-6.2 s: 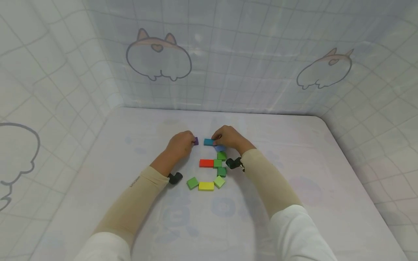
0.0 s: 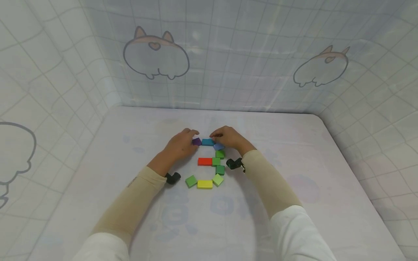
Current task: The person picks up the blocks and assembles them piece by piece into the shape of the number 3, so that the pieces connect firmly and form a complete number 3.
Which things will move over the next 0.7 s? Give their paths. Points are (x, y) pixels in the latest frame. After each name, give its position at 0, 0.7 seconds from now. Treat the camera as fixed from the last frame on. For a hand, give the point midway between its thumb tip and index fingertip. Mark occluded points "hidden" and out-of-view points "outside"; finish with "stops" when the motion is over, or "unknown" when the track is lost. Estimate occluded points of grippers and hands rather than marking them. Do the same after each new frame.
left hand: (192, 141) (177, 142)
right hand: (206, 138) (214, 135)

